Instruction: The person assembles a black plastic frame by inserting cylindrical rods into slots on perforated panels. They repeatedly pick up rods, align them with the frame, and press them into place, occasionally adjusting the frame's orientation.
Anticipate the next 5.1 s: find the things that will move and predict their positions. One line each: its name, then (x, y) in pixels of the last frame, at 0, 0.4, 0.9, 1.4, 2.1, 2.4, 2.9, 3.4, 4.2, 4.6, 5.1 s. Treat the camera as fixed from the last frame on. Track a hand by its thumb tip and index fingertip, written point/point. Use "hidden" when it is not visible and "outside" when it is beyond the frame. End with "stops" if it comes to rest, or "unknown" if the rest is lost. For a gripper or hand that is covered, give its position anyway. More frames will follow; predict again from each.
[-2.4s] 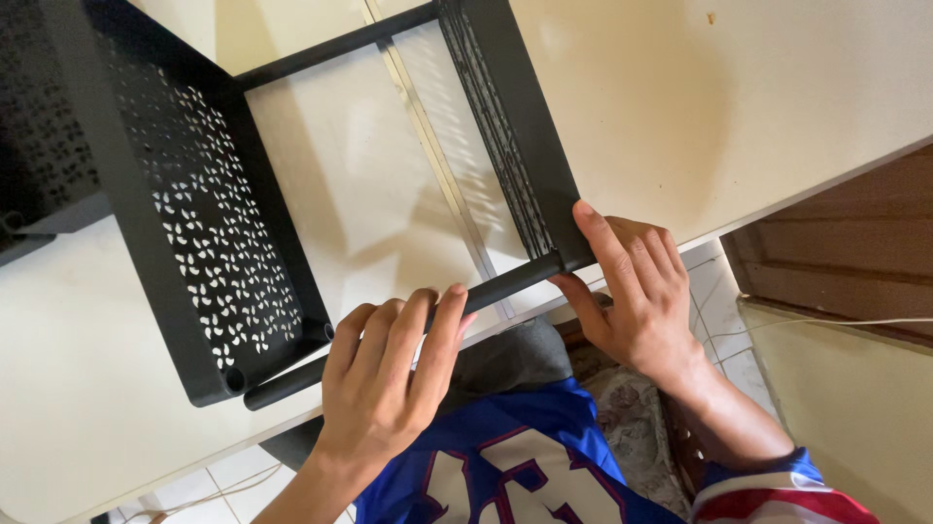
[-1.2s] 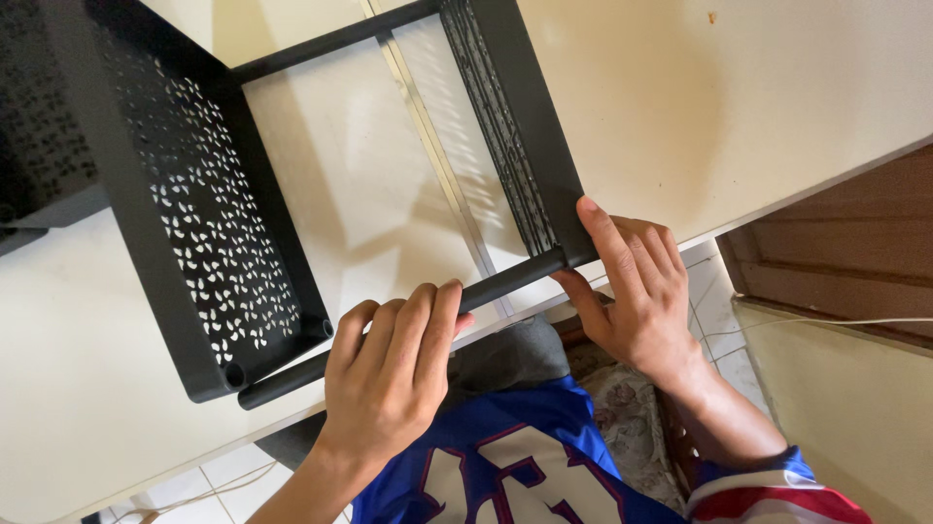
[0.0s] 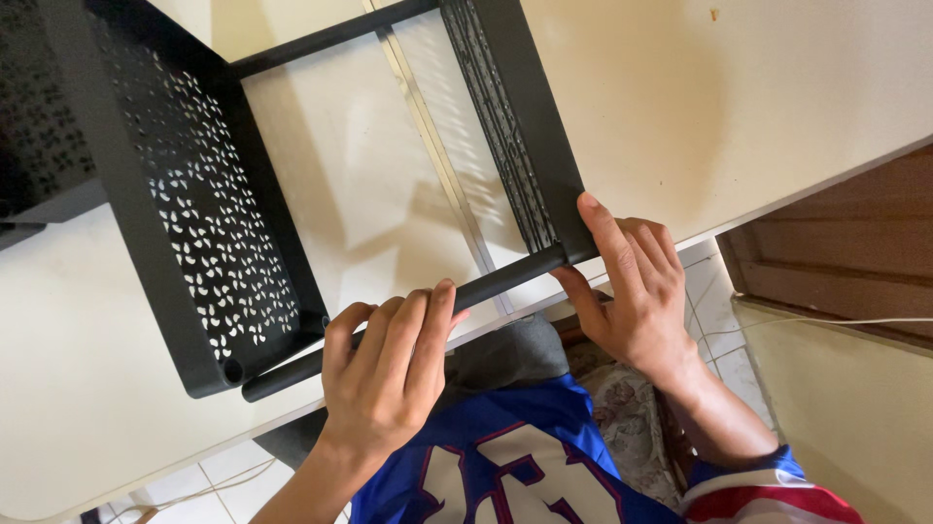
black plastic rod: (407, 323) (408, 321) (409, 322) (412, 320) (417, 316) (424, 315) (432, 314) (430, 316) (431, 319) (420, 330) (355, 374)
black frame with perforated panels: (343, 160) (338, 160) (337, 160) (338, 161) (340, 163) (340, 163) (339, 161) (342, 162) (344, 155) (364, 137) (384, 122)
left hand: (456, 308)/(442, 281) (458, 309)/(437, 283) (448, 308)/(444, 288) (461, 311)/(446, 279) (463, 307)/(447, 279) (464, 306)/(449, 280) (465, 308)/(452, 286) (476, 313)/(461, 269) (473, 313)/(460, 274) (448, 323)/(437, 292) (371, 378)/(354, 349)
right hand: (558, 267)/(595, 196) (556, 265)/(595, 198) (557, 268)/(593, 198) (557, 266)/(595, 198) (558, 264)/(596, 196) (558, 264)/(596, 196) (559, 262)/(597, 194) (559, 264)/(597, 197) (560, 261)/(597, 189) (571, 254)/(617, 188) (494, 306)/(499, 258)

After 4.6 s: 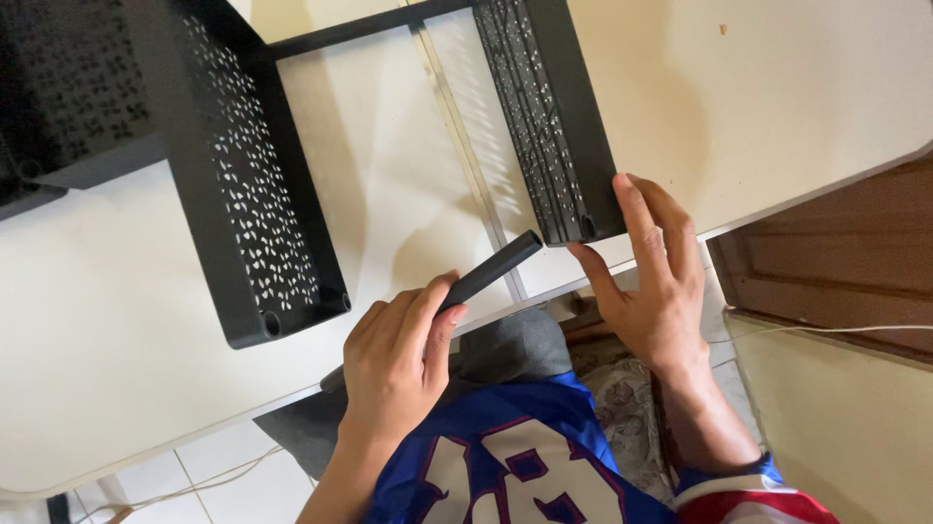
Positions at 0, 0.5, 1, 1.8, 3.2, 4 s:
black plastic rod: (433, 311) (369, 352) (256, 420) (154, 353) (173, 386) (223, 393)
black frame with perforated panels: (382, 128) (362, 116) stops
left hand: (460, 305)/(450, 274) (384, 356)/(369, 327) (265, 425)/(247, 403) (83, 406)/(100, 376) outside/(6, 406) (74, 474)/(75, 456)
right hand: (577, 245)/(624, 179) (503, 293)/(512, 243) (364, 396)/(336, 362) (289, 421)/(281, 395) (356, 414)/(339, 385) (378, 339)/(359, 310)

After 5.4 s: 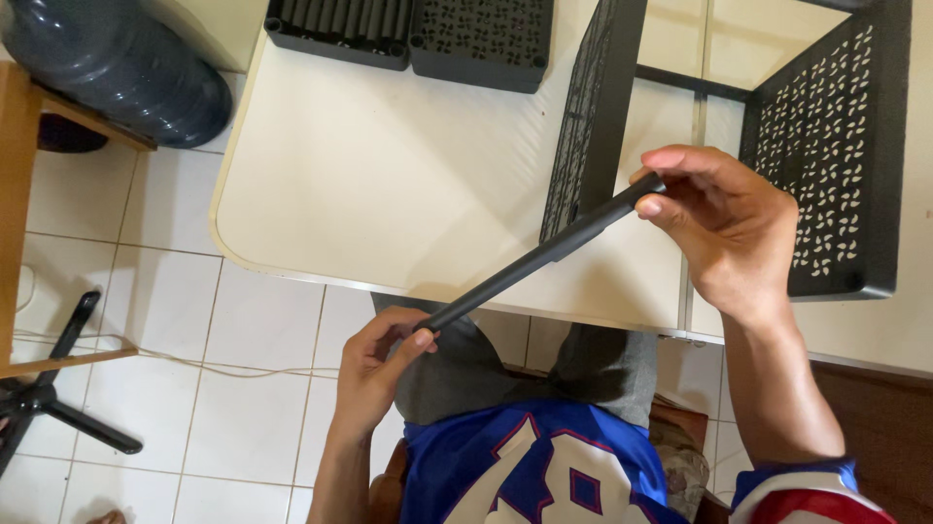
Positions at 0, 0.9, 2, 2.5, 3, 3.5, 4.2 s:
black plastic rod: (536, 258) (519, 244) (517, 236) (498, 190) (386, 41) outside outside
left hand: (427, 335)/(430, 323) (482, 356)/(494, 354) (496, 352)/(513, 345) (483, 305)/(478, 281) (392, 158)/(386, 139) (351, 49)/(344, 50) (361, 60)/(352, 52)
right hand: (644, 203)/(653, 160) (557, 147)/(553, 96) (532, 131)/(528, 90) (520, 77)/(521, 20) (452, 29)/outside (426, 51)/outside (428, 83)/(418, 32)

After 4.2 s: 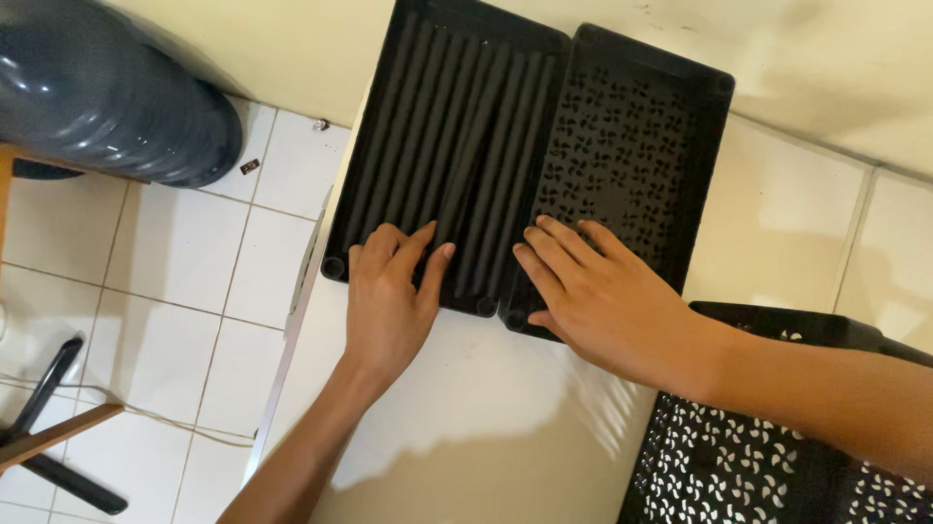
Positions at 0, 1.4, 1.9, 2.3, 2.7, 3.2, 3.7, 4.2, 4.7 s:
black plastic rod: (472, 146) (523, 170) stops
black frame with perforated panels: (816, 458) (816, 458) (816, 458) (816, 458) (816, 458) (845, 451) outside outside outside
black plastic rod: (911, 354) (911, 354) (911, 354) (911, 354) (911, 354) (911, 354) outside outside outside
left hand: (446, 250)/(432, 227) (504, 314)/(501, 282) outside outside (788, 523)/(810, 480) (738, 474)/(774, 447) (785, 504)/outside outside outside
right hand: (531, 322)/(528, 245) (589, 371)/(597, 279) outside/(853, 502) outside outside outside outside outside outside

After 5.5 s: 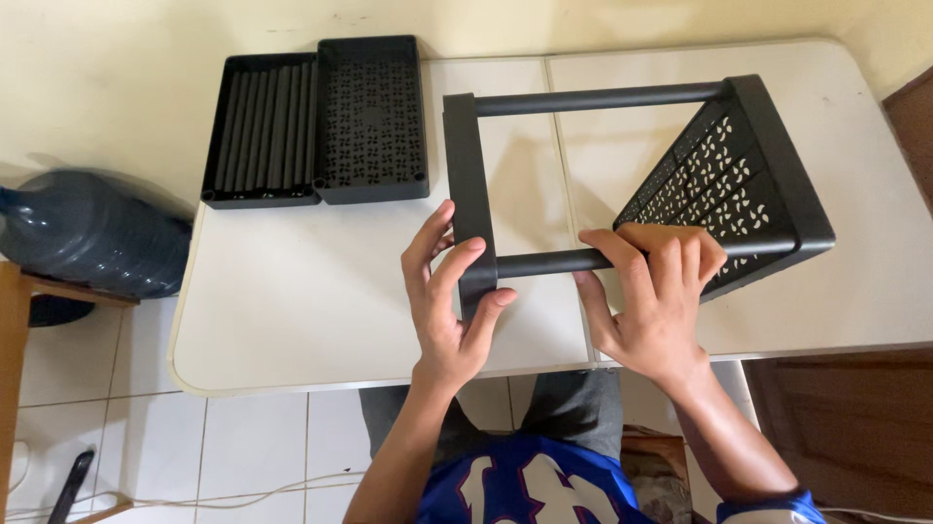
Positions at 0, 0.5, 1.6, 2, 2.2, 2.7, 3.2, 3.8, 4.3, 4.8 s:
black frame with perforated panels: (598, 196) (586, 195) (580, 208) (579, 209) (582, 209) (580, 204) stops
black plastic rod: (641, 256) (635, 279) (638, 280) (637, 281) (640, 281) (643, 276) stops
left hand: (518, 289)/(477, 241) (476, 314)/(475, 267) (478, 319)/(470, 267) (477, 321)/(469, 268) (482, 321)/(471, 267) (485, 323)/(474, 267) (479, 322)/(470, 266) (476, 321)/(471, 270) (484, 320)/(476, 268) (484, 320)/(476, 267)
right hand: (584, 268)/(594, 234) (530, 259)/(558, 266) (530, 292)/(561, 282) (514, 265)/(547, 278) (519, 263)/(564, 292) (523, 286)/(562, 290) (531, 306)/(558, 293) (506, 276)/(558, 296) (515, 308)/(546, 282) (521, 322)/(542, 286)

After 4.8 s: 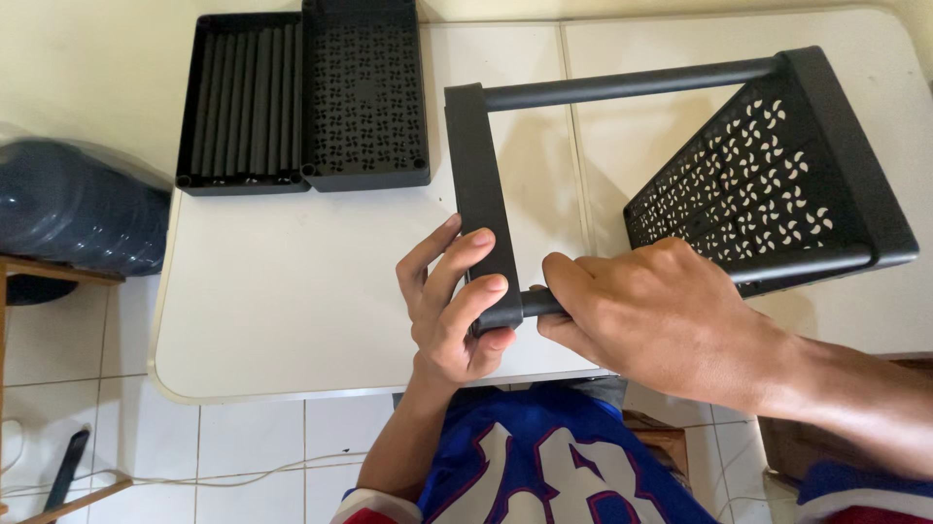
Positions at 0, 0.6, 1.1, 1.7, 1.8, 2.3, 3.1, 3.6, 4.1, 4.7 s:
black frame with perforated panels: (624, 195) (623, 195) (623, 192) (624, 193) (624, 193) (623, 190) (625, 187) (630, 182) (631, 178) (628, 172)
black plastic rod: (694, 281) (688, 283) (689, 279) (690, 276) (691, 277) (691, 274) (694, 277) (688, 281) (676, 272) (662, 264)
left hand: (511, 335)/(501, 272) (505, 331)/(492, 268) (508, 332)/(495, 269) (510, 329)/(496, 266) (508, 329)/(495, 266) (507, 327)/(493, 265) (505, 326)/(492, 264) (489, 296)/(490, 237) (466, 299)/(481, 208) (602, 311)/(602, 267)
right hand: (548, 333)/(574, 291) (540, 317)/(548, 274) (539, 317)/(554, 276) (547, 315)/(558, 279) (547, 315)/(557, 280) (554, 314)/(565, 282) (558, 319)/(570, 288) (550, 319)/(565, 289) (539, 311)/(553, 256) (686, 277)/(722, 229)

